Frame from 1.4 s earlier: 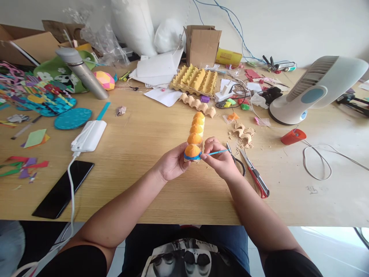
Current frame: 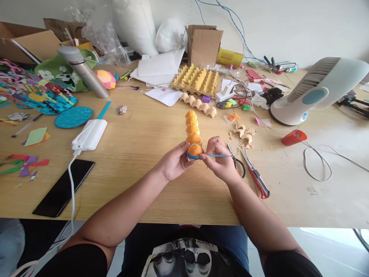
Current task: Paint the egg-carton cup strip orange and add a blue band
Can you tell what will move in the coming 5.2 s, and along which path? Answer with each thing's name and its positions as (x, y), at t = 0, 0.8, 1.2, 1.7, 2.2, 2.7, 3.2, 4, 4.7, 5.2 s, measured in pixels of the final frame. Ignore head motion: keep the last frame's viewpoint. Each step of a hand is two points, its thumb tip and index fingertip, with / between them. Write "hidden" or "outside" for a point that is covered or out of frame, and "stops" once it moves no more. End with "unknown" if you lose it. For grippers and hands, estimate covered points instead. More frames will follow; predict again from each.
orange egg-carton strip: (193, 135) (190, 133) (191, 133) (189, 133) (187, 131) (184, 131) (187, 133) (191, 135) (197, 137) (198, 137)
right hand: (199, 156)/(207, 158) (199, 154)/(206, 158) (198, 156)/(207, 158) (197, 156)/(204, 159) (199, 154)/(205, 159) (199, 153)/(205, 158) (204, 150)/(210, 154) (205, 152)/(210, 155) stops

